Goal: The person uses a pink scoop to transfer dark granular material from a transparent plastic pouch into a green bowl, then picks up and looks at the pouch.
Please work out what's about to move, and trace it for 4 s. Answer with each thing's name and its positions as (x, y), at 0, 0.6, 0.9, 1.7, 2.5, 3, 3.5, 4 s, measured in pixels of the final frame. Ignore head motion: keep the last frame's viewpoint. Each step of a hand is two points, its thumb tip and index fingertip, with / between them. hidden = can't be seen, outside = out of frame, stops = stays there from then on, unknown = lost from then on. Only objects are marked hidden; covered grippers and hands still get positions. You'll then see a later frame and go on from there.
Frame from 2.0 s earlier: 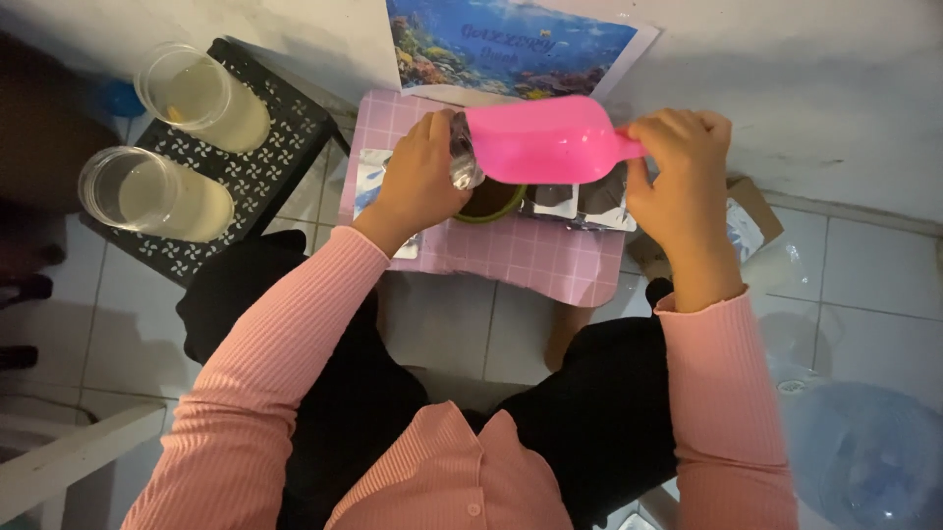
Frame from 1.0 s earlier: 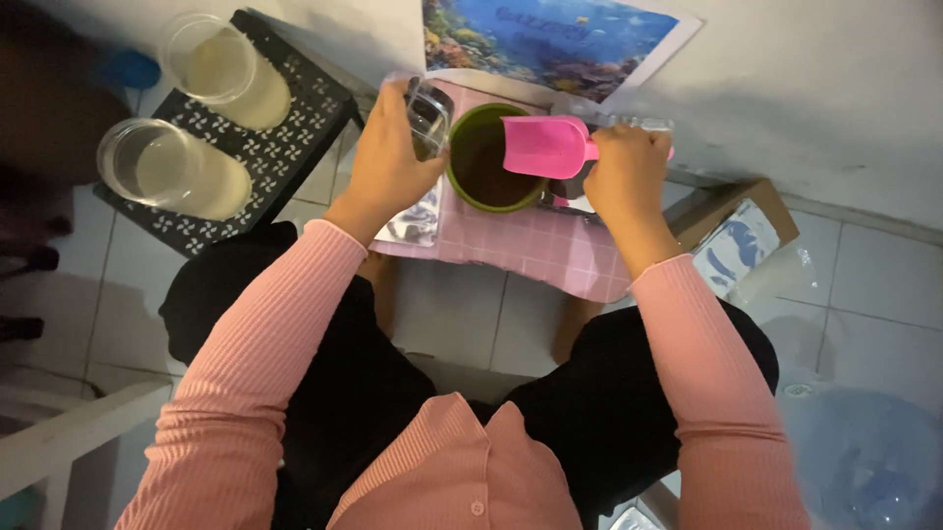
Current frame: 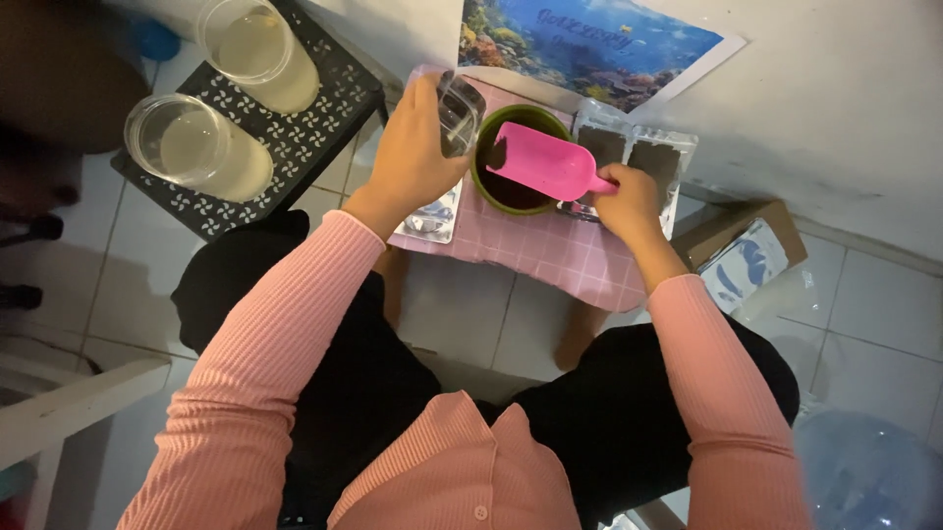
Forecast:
pink plastic scoop: (553, 165) (567, 166) (568, 167) (601, 129) (601, 141) (600, 142) stops
transparent zip pouch of dark granules: (457, 115) (467, 118) (469, 118) (489, 141) (500, 145) (497, 146) stops
left hand: (474, 147)/(448, 78) (475, 150)/(455, 82) (477, 151)/(456, 81) (487, 178)/(482, 103) (503, 184)/(503, 109) (501, 183)/(502, 110) stops
right hand: (600, 197)/(596, 183) (610, 208)/(611, 190) (613, 208)/(613, 188) (667, 149)/(668, 140) (685, 153)/(675, 142) (684, 155)/(674, 145) (685, 154)/(670, 146) (681, 156)/(662, 144)

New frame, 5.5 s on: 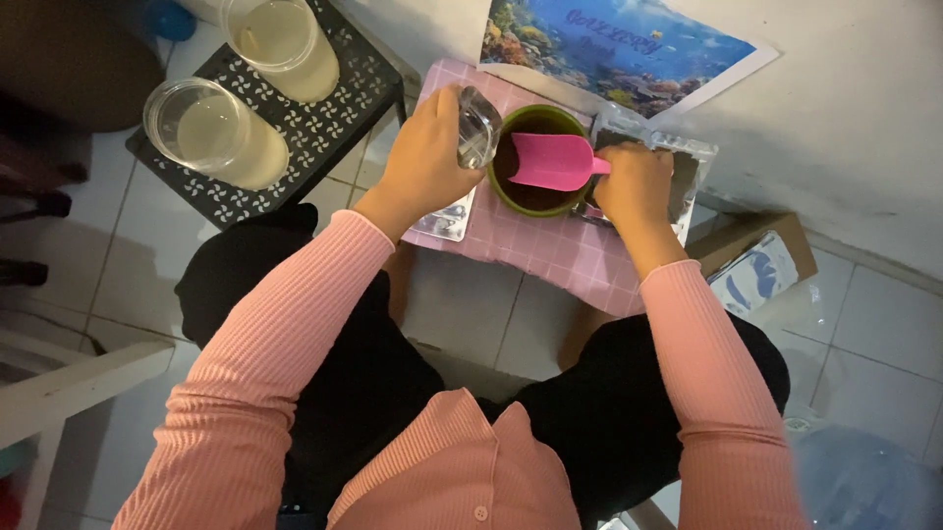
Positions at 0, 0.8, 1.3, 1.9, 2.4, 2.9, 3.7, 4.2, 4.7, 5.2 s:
pink plastic scoop: (561, 162) (576, 163) (581, 167) (580, 168) (578, 170) (624, 128) (620, 130) (622, 132) (617, 136) (612, 142)
transparent zip pouch of dark granules: (476, 130) (485, 129) (492, 130) (493, 131) (492, 132) (494, 131) (517, 141) stops
left hand: (478, 160)/(463, 91) (487, 159)/(472, 90) (491, 159)/(481, 92) (492, 162)/(484, 93) (493, 160)/(484, 93) (494, 161)/(486, 95) (524, 160)/(518, 103) (522, 163)/(521, 104) (518, 169)/(519, 106) (516, 171)/(515, 109)
right hand: (610, 179)/(599, 167) (624, 208)/(624, 190) (626, 211)/(624, 191) (628, 205)/(625, 186) (627, 206)/(624, 186) (680, 163)/(686, 141) (698, 146)/(695, 134) (703, 151)/(696, 136) (704, 154)/(691, 139) (703, 164)/(686, 145)

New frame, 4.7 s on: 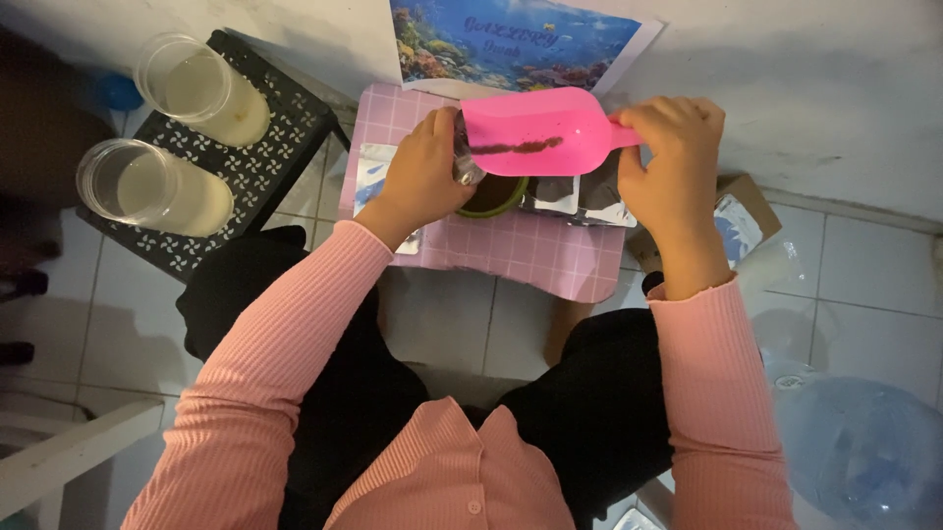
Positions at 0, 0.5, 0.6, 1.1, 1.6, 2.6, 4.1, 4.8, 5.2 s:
pink plastic scoop: (548, 132) (544, 139) (550, 134) (551, 135) (568, 132) (501, 172) (534, 177) (550, 150) (570, 120)
transparent zip pouch of dark granules: (463, 152) (464, 155) (467, 150) (467, 151) (450, 144) (432, 141) (452, 138) stops
left hand: (471, 176)/(461, 116) (471, 178)/(458, 120) (470, 184)/(457, 121) (473, 185)/(458, 121) (458, 176)/(435, 116) (438, 171)/(412, 108) (460, 166)/(434, 103) (456, 167)/(434, 107) (464, 173)/(443, 108)
right hand: (633, 138)/(616, 126) (633, 148)/(612, 132) (632, 148)/(614, 134) (632, 152)/(613, 135) (635, 153)/(624, 132) (549, 183)/(541, 175) (582, 211)/(579, 190) (598, 188)/(602, 163) (635, 141)/(637, 123)

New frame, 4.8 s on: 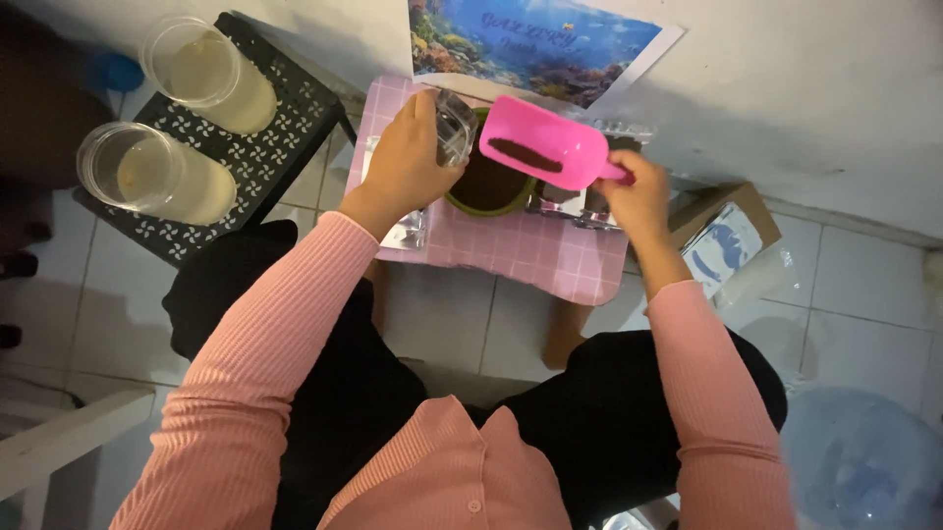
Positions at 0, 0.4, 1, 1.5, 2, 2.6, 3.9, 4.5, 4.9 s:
pink plastic scoop: (553, 146) (581, 114) (579, 113) (575, 114) (581, 118) (591, 114) (517, 169) (463, 172) (463, 172)
transparent zip pouch of dark granules: (454, 130) (461, 129) (463, 136) (461, 136) (463, 137) (467, 137) (449, 109) (457, 109) (527, 96)
left hand: (457, 159)/(437, 97) (466, 165)/(447, 98) (472, 168)/(455, 101) (473, 169)/(454, 109) (471, 169)/(454, 106) (475, 171)/(457, 105) (485, 142)/(439, 89) (510, 108)/(431, 62) (488, 156)/(481, 121)
right hand: (599, 185)/(603, 160) (639, 138)/(643, 119) (634, 120)/(624, 112) (634, 122)/(622, 113) (638, 128)/(625, 116) (641, 129)/(624, 120) (570, 176)/(553, 161) (459, 185)/(476, 139) (509, 164)/(516, 136)

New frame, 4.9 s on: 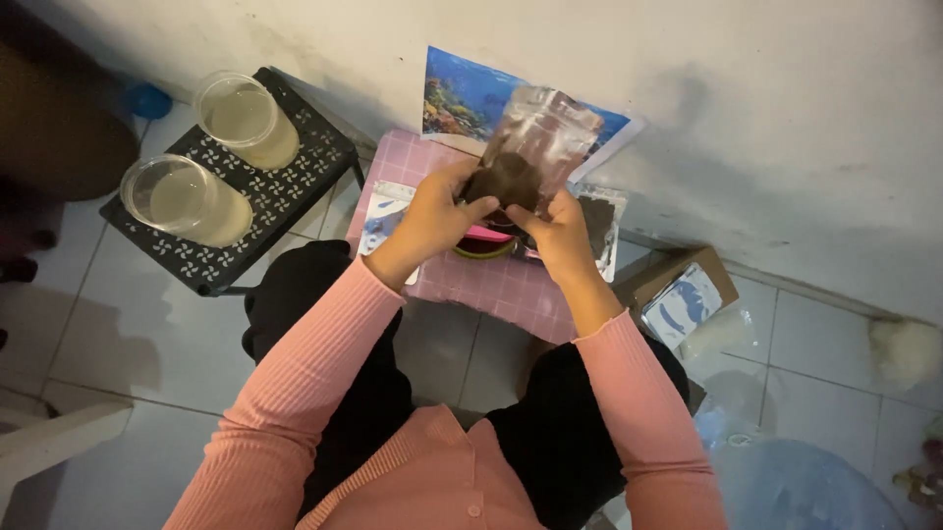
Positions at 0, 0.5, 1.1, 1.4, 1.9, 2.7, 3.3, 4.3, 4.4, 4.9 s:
transparent zip pouch of dark granules: (530, 155) (542, 149) (554, 151) (551, 155) (552, 145) (516, 129) stops
left hand: (493, 203)/(488, 173) (498, 172)/(504, 167) (516, 156)/(524, 148) (537, 172)/(528, 159) (507, 150)/(523, 154) (467, 142)/(488, 145) (466, 146)/(483, 133) (465, 144)/(492, 146) stops
right hand: (510, 211)/(518, 186) (528, 198)/(548, 179) (540, 172)/(561, 165) (552, 173)/(566, 159) (561, 165)/(565, 161) (533, 192)/(557, 152) (552, 186)/(542, 168) (522, 205)/(577, 152) (520, 207)/(556, 154) (520, 206)/(561, 154)

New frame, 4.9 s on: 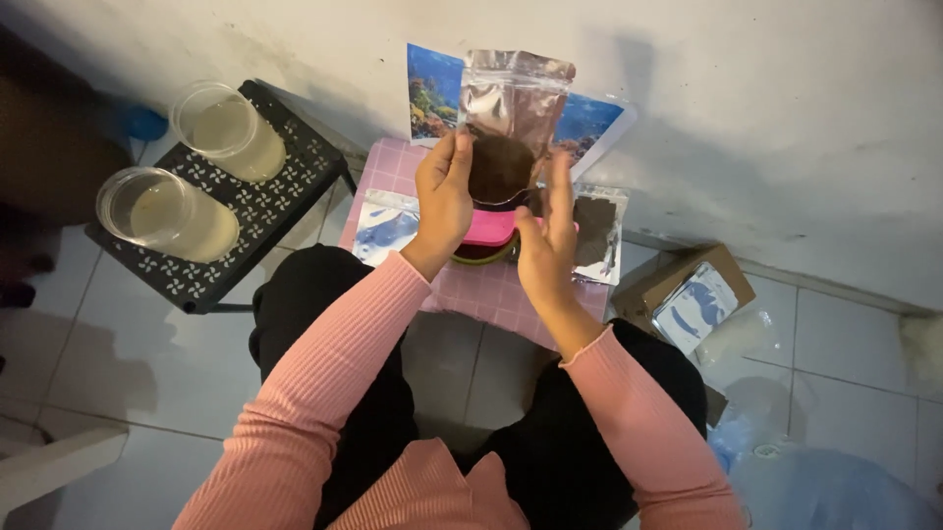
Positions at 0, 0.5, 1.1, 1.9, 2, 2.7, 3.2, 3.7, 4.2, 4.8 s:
pink plastic scoop: (495, 227) (495, 227) (495, 227) (493, 217) (495, 218) (521, 210) (525, 219) (528, 219) (535, 217) (573, 152)
transparent zip pouch of dark granules: (510, 128) (502, 131) (450, 148) (420, 167) (421, 170) (422, 172) (428, 176) (443, 177) (448, 166) (456, 164)
left hand: (456, 135)/(482, 149) (454, 128)/(480, 136) (488, 168)/(415, 95) (430, 194)/(416, 119) (429, 195)/(417, 127) (432, 197)/(424, 142) (439, 200)/(429, 142) (443, 204)/(439, 144) (443, 198)/(439, 134) (455, 196)/(454, 134)
right hand: (515, 204)/(555, 148) (525, 186)/(526, 180) (473, 230)/(474, 216) (529, 235)/(527, 221) (534, 235)/(529, 219) (554, 254)/(562, 236) (562, 255)/(567, 237) (566, 253)/(569, 234) (575, 251)/(579, 232) (627, 188)/(635, 160)

